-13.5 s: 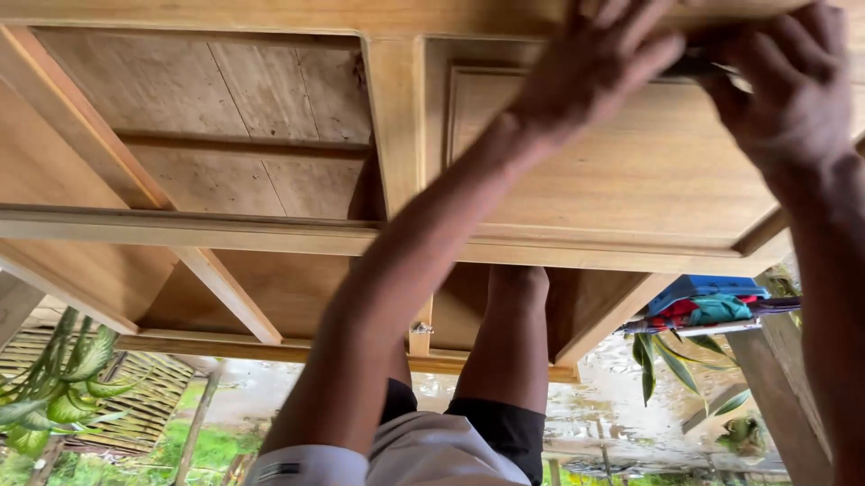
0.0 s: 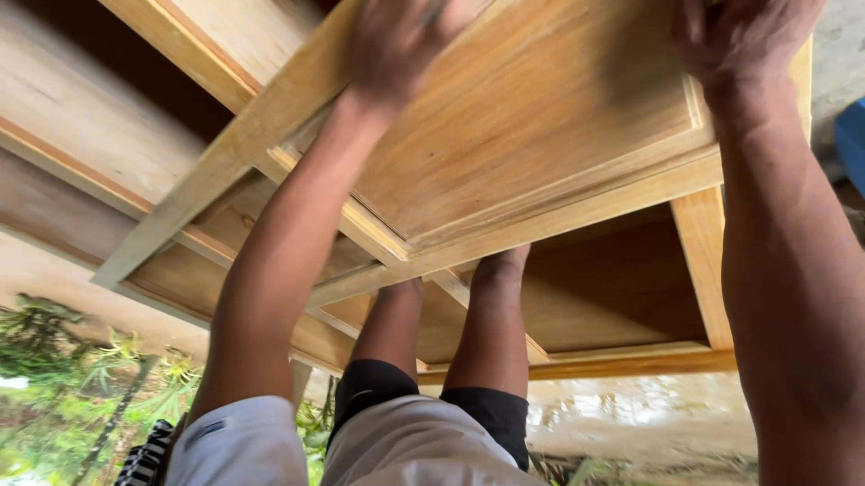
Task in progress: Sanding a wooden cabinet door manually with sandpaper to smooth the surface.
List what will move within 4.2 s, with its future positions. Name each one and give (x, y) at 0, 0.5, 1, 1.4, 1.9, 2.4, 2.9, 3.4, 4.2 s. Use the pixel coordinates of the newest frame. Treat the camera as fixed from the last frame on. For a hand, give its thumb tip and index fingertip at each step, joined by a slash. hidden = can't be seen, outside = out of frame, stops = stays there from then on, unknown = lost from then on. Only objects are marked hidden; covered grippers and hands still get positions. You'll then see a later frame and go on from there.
gray-blue sandpaper piece: hidden hidden (359, 130) (613, 214) (677, 98) outside outside outside outside

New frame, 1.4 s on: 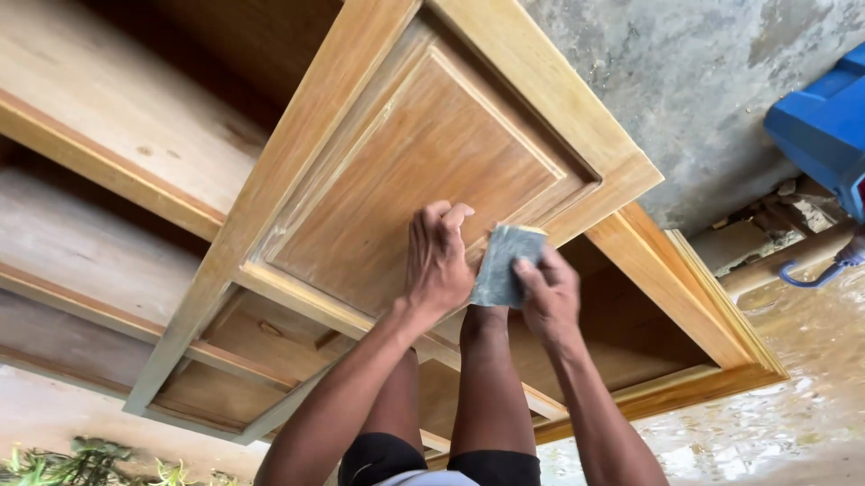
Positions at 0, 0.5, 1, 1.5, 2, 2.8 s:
gray-blue sandpaper piece: (506, 265) (513, 170) (416, 50) (412, 51) (449, 79) (431, 60)
left hand: (479, 245)/(468, 211) (289, 26)/(283, 14) (281, 23)/(293, 20) (281, 17)/(295, 17) (287, 20)/(303, 21) (303, 11)/(316, 13)
right hand: (522, 264)/(519, 235) (527, 193)/(510, 161) (446, 105)/(402, 66) (452, 82)/(405, 40) (479, 97)/(436, 56) (471, 80)/(433, 51)

